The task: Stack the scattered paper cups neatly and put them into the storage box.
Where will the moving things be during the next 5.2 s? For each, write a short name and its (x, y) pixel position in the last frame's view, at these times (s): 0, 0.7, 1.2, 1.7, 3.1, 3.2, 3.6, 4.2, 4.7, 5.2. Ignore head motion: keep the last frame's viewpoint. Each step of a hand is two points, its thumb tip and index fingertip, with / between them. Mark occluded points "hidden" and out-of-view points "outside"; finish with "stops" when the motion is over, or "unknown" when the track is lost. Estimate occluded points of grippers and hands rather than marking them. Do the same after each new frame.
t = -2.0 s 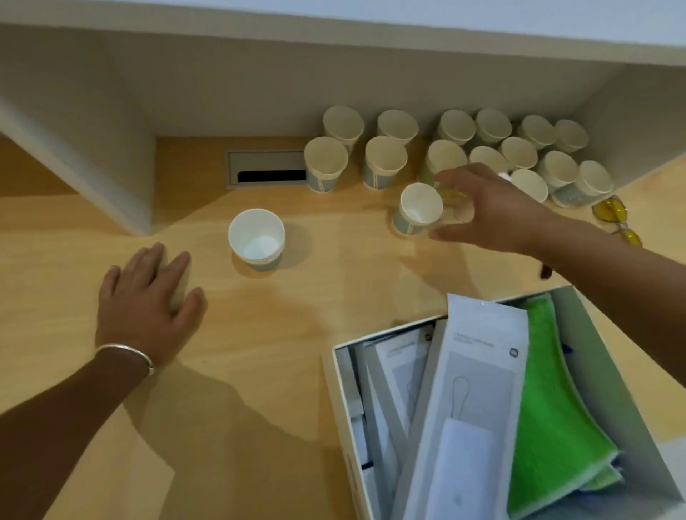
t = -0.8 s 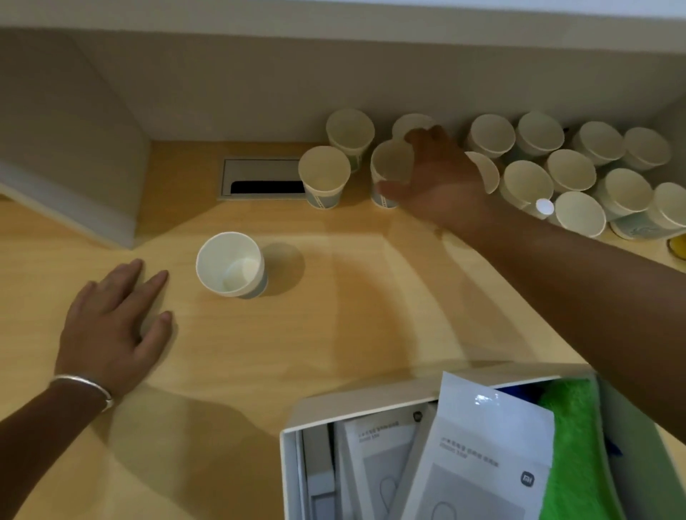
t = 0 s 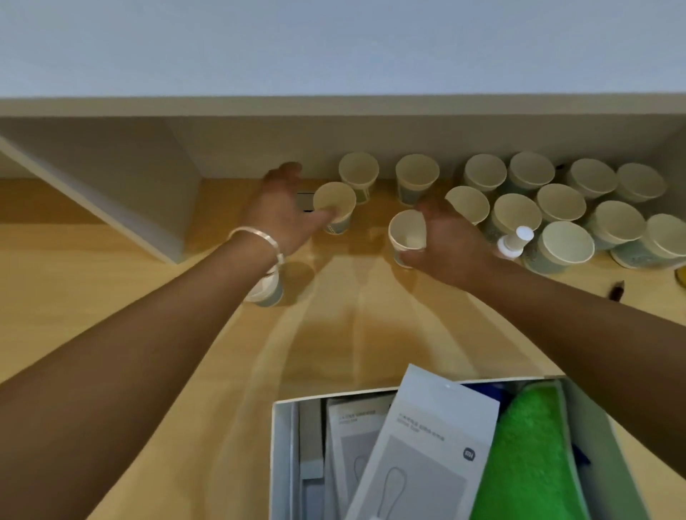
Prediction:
stack of paper cups: (266, 289) (266, 289) (266, 289) (266, 289) (248, 293) (248, 294) (325, 310) (489, 315) (512, 324) (512, 324)
paper cup: (407, 236) (414, 239) (412, 237) (409, 221) (245, 280) (245, 282) (328, 302) (473, 311) hidden hidden
paper cup: (336, 206) (355, 144) (360, 173) (330, 164) hidden hidden hidden hidden hidden hidden
paper cup: (359, 174) (359, 174) (359, 174) (339, 188) hidden hidden hidden hidden hidden hidden
left hand: (341, 211)/(301, 167) (380, 156)/(346, 133) (376, 186)/(342, 158) (349, 186)/(318, 146) (260, 323)/(245, 262) (262, 320)/(248, 268) (332, 353)/(327, 293) (471, 353)/(483, 292) (460, 244)/(434, 193) (499, 227)/(466, 189)
right hand: (398, 254)/(415, 205) (401, 256)/(420, 209) (402, 253)/(421, 206) (397, 239)/(415, 189) (244, 311)/(244, 244) (247, 326)/(246, 246) (468, 319)/(492, 262) (615, 289)/(619, 260) (556, 257)/(578, 225) (537, 254)/(565, 219)

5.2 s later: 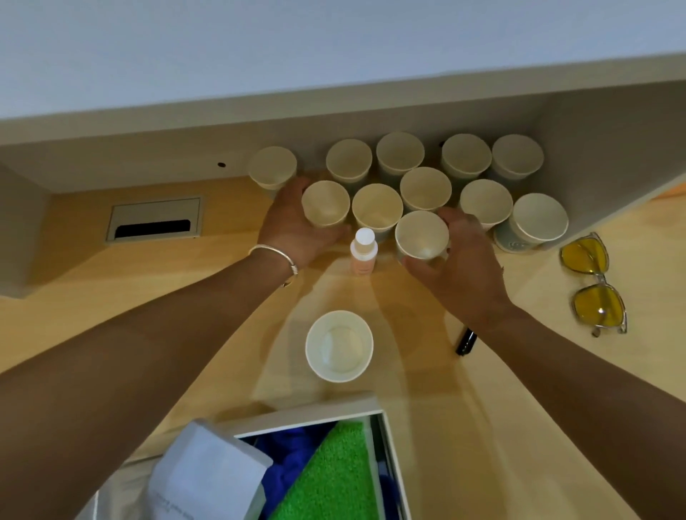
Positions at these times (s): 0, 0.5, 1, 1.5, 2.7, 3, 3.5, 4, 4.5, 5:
paper cup: (273, 169) (273, 169) (273, 169) (282, 232) (280, 275) (280, 275) (280, 275) hidden hidden hidden
paper cup: (326, 205) (223, 149) (276, 173) (277, 220) (276, 268) (276, 268) (276, 268) hidden hidden hidden
paper cup: (377, 210) (377, 210) (377, 210) (397, 256) (418, 289) (418, 289) (418, 289) hidden hidden hidden
paper cup: (421, 237) (414, 162) (382, 207) (401, 249) (420, 285) (420, 285) (420, 285) hidden hidden hidden
paper cup: (349, 163) (349, 163) (349, 163) (349, 163) (349, 165) (352, 167) (264, 179) (264, 277) (291, 287) (291, 287)
paper cup: (426, 190) (426, 190) (426, 190) (426, 190) (423, 196) (424, 195) (451, 220) (425, 284) (420, 290) (420, 290)
left hand: (356, 227)/(322, 185) (248, 137)/(211, 148) (297, 186)/(269, 159) (298, 248)/(276, 199) (367, 186)/(338, 158) (372, 188)/(350, 151) (280, 197)/(265, 144) (280, 306)/(268, 247) (288, 317)/(287, 229) (411, 183)/(390, 125)
right hand: (396, 253)/(427, 210) (385, 178)/(423, 136) (372, 234)/(387, 177) (389, 278)/(405, 227) (405, 210)/(424, 161) (409, 210)/(429, 162) (432, 248)/(459, 171) (413, 312)/(424, 247) (448, 296)/(460, 225) (458, 217)/(490, 171)

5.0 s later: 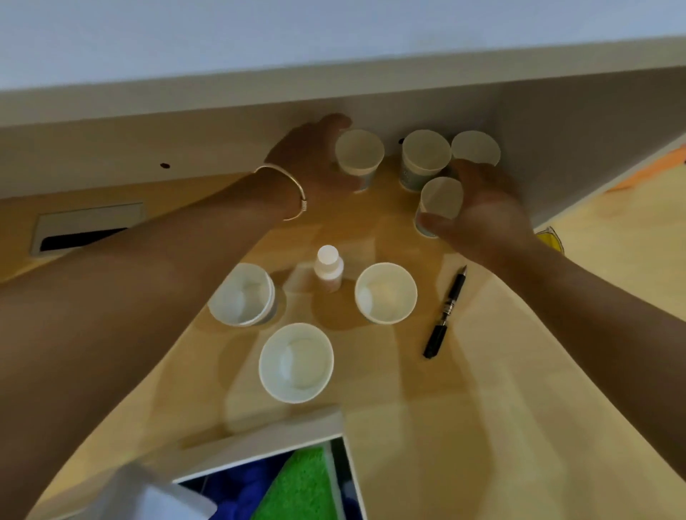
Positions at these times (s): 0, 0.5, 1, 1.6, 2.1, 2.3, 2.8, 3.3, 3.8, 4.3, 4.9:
stack of paper cups: (296, 362) (296, 362) (296, 362) (296, 362) (296, 362) (296, 362) (308, 358) (295, 360) (311, 360) stops
paper cup: (359, 157) (334, 155) (213, 275) (254, 301) (192, 295) (271, 356) hidden hidden hidden hidden hidden
paper cup: (439, 205) (450, 198) (422, 270) (394, 296) (433, 262) (424, 258) (327, 344) (266, 380) (270, 386) hidden hidden
paper cup: (493, 219) (493, 219) (493, 219) (493, 219) (493, 219) (493, 219) (493, 219) (493, 219) (493, 219) (493, 219) (492, 237)
left hand: (371, 181)/(347, 121) (348, 172)/(324, 155) (222, 310)/(210, 227) (270, 339)/(236, 282) (221, 356)/(196, 240) (297, 432)/(286, 291) (321, 425)/(322, 325) (224, 393)/(214, 281) (224, 343)/(229, 261) (465, 201)/(439, 138) (455, 172)/(408, 127)
right hand: (420, 215)/(449, 168) (427, 212)/(461, 150) (403, 300)/(424, 213) (379, 327)/(390, 257) (401, 304)/(431, 201) (388, 303)/(417, 197) (302, 404)/(305, 265) (257, 433)/(235, 320) (258, 457)/(264, 306) (489, 256)/(503, 194) (501, 238)/(495, 217)

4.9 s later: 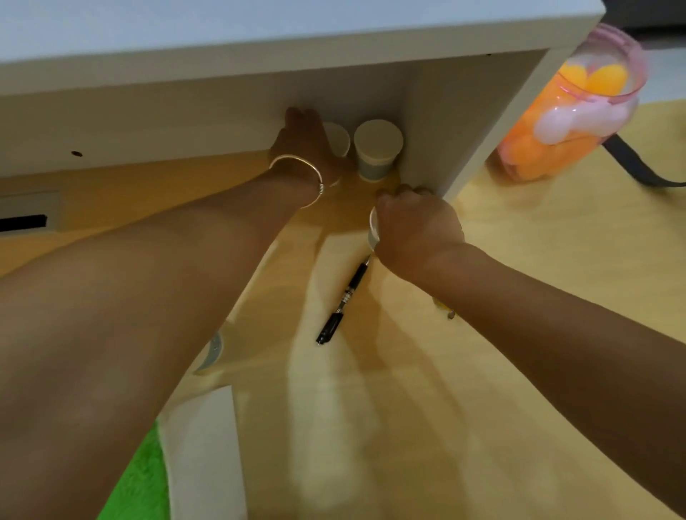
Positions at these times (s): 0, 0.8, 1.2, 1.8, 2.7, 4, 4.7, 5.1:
stack of paper cups: (210, 352) (210, 352) (210, 352) (210, 352) (210, 352) (166, 326) (34, 449) (107, 480)
paper cup: (333, 145) (382, 151) (367, 148) (24, 329) (97, 369) hidden hidden hidden
paper cup: (377, 148) (377, 148) (368, 173) (25, 352) hidden hidden hidden hidden
paper cup: (381, 227) (418, 289) (409, 288) (113, 294) (34, 357) hidden hidden hidden
white storage box: (182, 461) (182, 461) (182, 461) (182, 461) (182, 461) (182, 461) (182, 461) (169, 444)
left hand: (356, 162)/(313, 117) (403, 173)/(372, 127) (391, 175)/(364, 123) (63, 384)/(36, 263) (50, 446)/(67, 290) (107, 340)/(130, 327) outside outside
right hand: (388, 229)/(385, 208) (409, 304)/(422, 250) (401, 310)/(409, 245) (82, 344)/(101, 212) (4, 400)/(5, 290) (235, 379)/(247, 316) outside/(33, 463) outside/(106, 516)

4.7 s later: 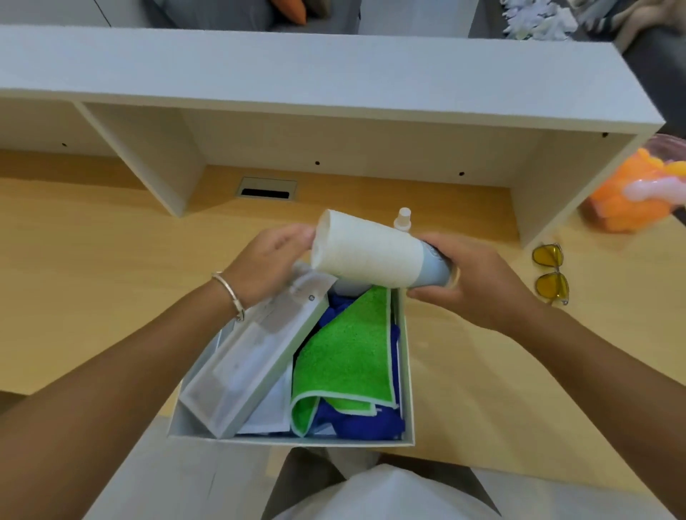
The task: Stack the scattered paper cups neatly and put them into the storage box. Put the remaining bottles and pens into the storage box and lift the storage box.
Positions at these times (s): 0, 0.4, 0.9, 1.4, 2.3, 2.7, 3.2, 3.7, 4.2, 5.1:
stack of paper cups: (377, 253) (384, 288) (366, 291) (339, 310) (308, 327) stops
small pink bottle with white cap: (402, 222) (402, 222) (402, 222) (402, 222) (402, 222) (402, 222) (402, 222) (405, 228) (338, 285) (332, 411)
black pen: (473, 271) (473, 271) (473, 271) (473, 271) (473, 271) (473, 271) (473, 271) (472, 283) (481, 304) (368, 345)
white storage box: (300, 359) (314, 356) (306, 366) (301, 365) (288, 369) stops
long white product package: (257, 352) (249, 354) (233, 368) (229, 369) (236, 381) (560, 389) stops
left hand: (311, 226)/(329, 242) (308, 318)/(305, 270) (274, 313)/(271, 276) (266, 322)/(232, 273) (266, 359)/(268, 338) (284, 314)/(301, 267) (430, 242)/(404, 189) (413, 232)/(405, 228) (372, 289)/(354, 268) (336, 416)/(320, 401)
right hand: (409, 294)/(406, 242) (405, 331)/(407, 285) (390, 329)/(389, 282) (372, 331)/(364, 287) (343, 312)/(327, 283) (382, 297)/(376, 256) (476, 288)/(484, 264) (465, 281)/(472, 283) (482, 307)/(476, 302) (357, 353)/(352, 342)

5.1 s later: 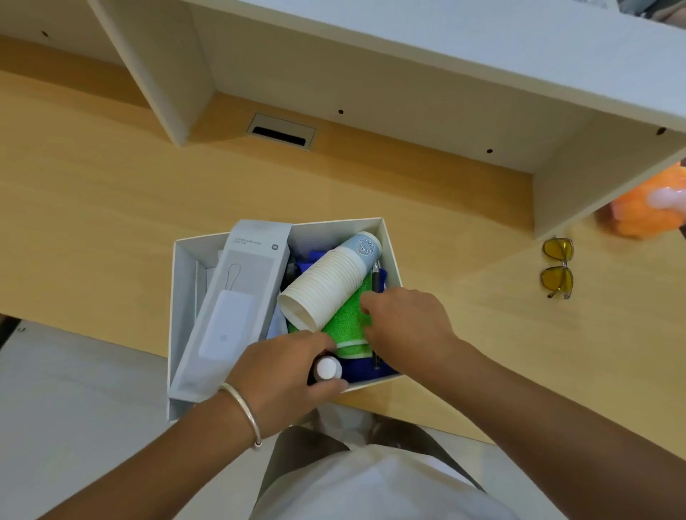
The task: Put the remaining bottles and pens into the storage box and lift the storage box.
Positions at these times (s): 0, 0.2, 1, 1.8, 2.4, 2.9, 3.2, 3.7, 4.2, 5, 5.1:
small pink bottle with white cap: (327, 369) (576, 464) stops
black pen: (376, 311) (425, 334) (627, 433) stops
yellow-tinted sunglasses: (557, 266) (557, 266) (557, 266) (557, 266) (536, 266) (562, 234) outside (620, 390) (575, 404) stops
white storage box: (284, 316) (284, 316) (387, 331) (637, 390) (647, 388) (647, 388) (647, 388) (647, 388) (647, 388) (656, 429) (661, 464)
left hand: (352, 377)/(335, 360) (327, 375)/(318, 333) (323, 309)/(307, 268) (609, 360)/(570, 307) (578, 262)/(560, 257) (626, 236)/(613, 241) outside outside (556, 359)/(533, 306) (544, 396)/(545, 386) (544, 427)/(543, 416)
right hand: (373, 318)/(368, 306) (376, 322)/(367, 303) (507, 379)/(506, 324) outside outside outside outside outside outside outside outside

